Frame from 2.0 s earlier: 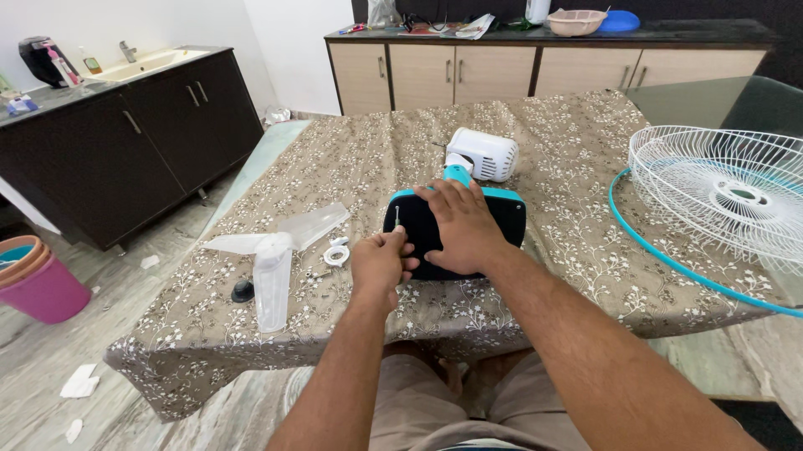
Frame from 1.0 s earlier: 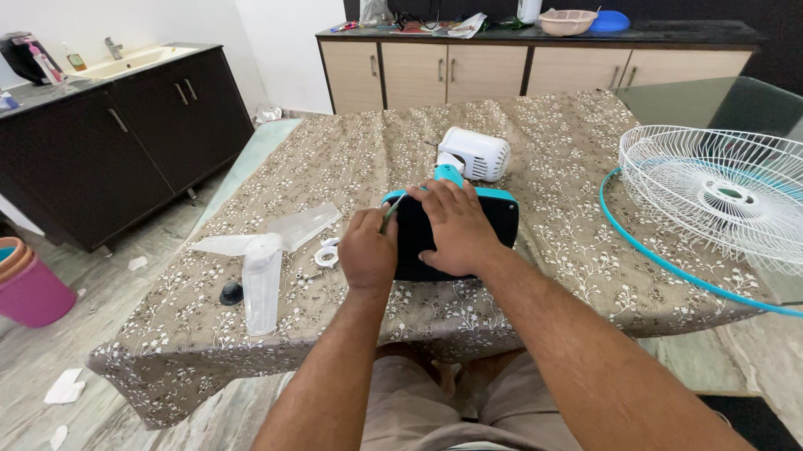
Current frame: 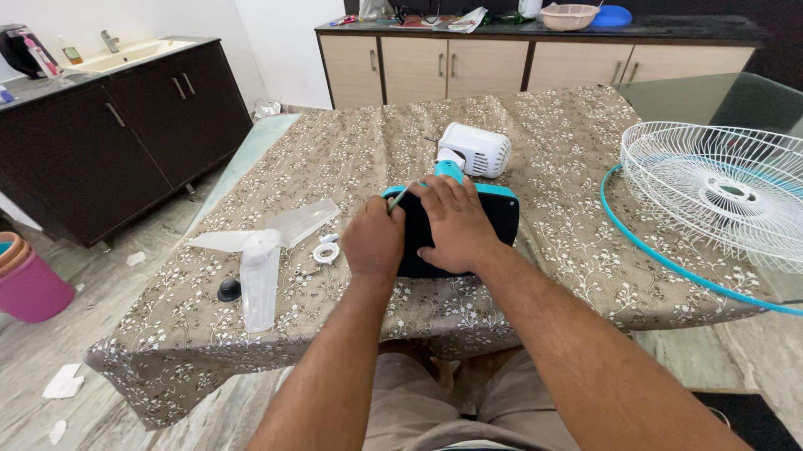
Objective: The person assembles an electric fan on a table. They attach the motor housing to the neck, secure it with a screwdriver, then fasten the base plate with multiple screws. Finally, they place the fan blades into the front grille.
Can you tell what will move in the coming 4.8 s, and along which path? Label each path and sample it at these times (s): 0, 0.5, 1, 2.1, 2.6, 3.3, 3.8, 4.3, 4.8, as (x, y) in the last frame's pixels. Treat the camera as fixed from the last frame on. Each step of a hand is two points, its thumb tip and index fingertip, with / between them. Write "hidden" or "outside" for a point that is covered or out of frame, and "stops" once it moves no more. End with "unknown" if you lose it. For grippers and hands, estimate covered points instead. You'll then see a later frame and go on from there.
green-handled screwdriver: (395, 202) (397, 214) (402, 211) (402, 215) (386, 212) (311, 261) (293, 257) (368, 200) (463, 204)
left hand: (395, 203)/(384, 210) (391, 218)/(387, 201) (395, 213)/(387, 208) (396, 218)/(391, 208) (385, 211)/(376, 217) (319, 266)/(313, 267) (302, 263)/(300, 267) (383, 184)/(389, 179) (480, 200)/(496, 201)
right hand: (425, 255)/(414, 184) (424, 253)/(411, 183) (425, 253)/(413, 183) (426, 254)/(413, 184) (427, 254)/(414, 184) (427, 253)/(415, 185) (428, 253)/(415, 183) (478, 216)/(507, 177) (588, 199)/(580, 218)

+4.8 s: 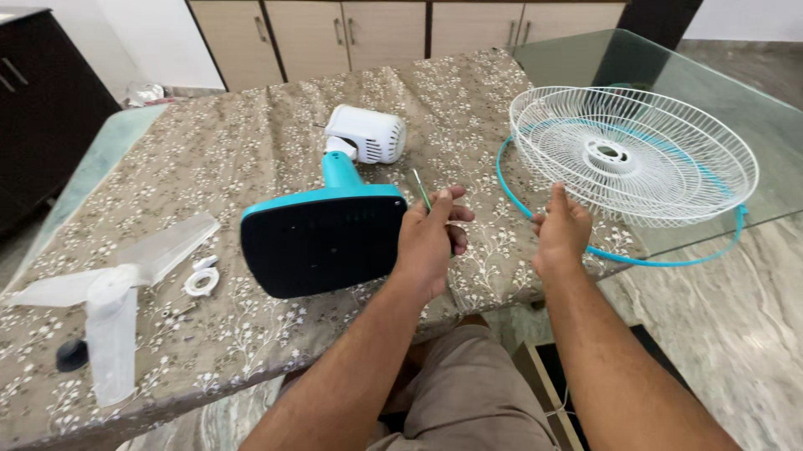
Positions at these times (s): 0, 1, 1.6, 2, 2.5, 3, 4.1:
green-handled screwdriver: (427, 199) (382, 250) (365, 204) (329, 185) (239, 195) (149, 250) hidden
white wire fan grille: (617, 153) (460, 134) (453, 127) (371, 97) (303, 122) (214, 155) (120, 210)
translucent three-blade fan rotor: (110, 288) (110, 288) (110, 288) (110, 288) (110, 288) (110, 288) (247, 215)
left hand: (444, 195)/(461, 194) (378, 200)/(391, 214) (385, 194)/(391, 205) (356, 165)/(357, 170) (261, 179)/(257, 191) (182, 247)/(184, 251) (123, 307)/(125, 316)
right hand: (559, 183)/(551, 202) (491, 197)/(488, 196) (477, 201)/(476, 198) (434, 177)/(427, 169) (372, 183)/(367, 180) (283, 209)/(298, 214) (291, 277)/(294, 273)

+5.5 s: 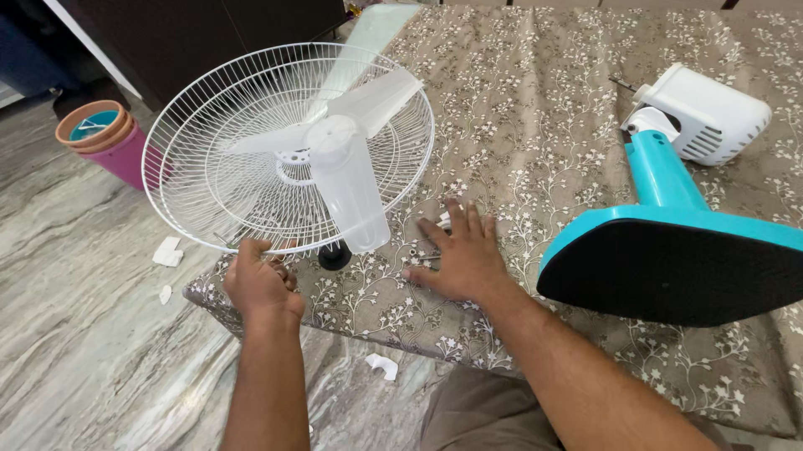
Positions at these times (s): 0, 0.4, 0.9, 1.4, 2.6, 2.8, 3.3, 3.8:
green-handled screwdriver: (231, 244) hidden hidden hidden hidden hidden hidden (368, 244)
white wire fan grille: (295, 153) (291, 161) (306, 161) (351, 170) (320, 165) (354, 161) (388, 140) (397, 141)
small white plastic knob: (444, 220) (435, 245) hidden hidden (380, 180) stops
metal bolt: (428, 258) (428, 240) (429, 219) (401, 179) (372, 196) stops
left hand: (268, 245)/(262, 253) (267, 250)/(260, 262) (276, 253)/(271, 260) (302, 263)/(298, 270) (292, 257)/(287, 265) (321, 246)/(320, 253) (370, 211)/(361, 219) (397, 227)/(396, 245)
right hand: (409, 271)/(423, 217) (424, 249)/(439, 239) (446, 201)/(455, 207) (416, 166)/(422, 156) (417, 283)/(430, 242) (424, 280)/(429, 245) (410, 304)/(421, 272) (429, 286)/(425, 276)

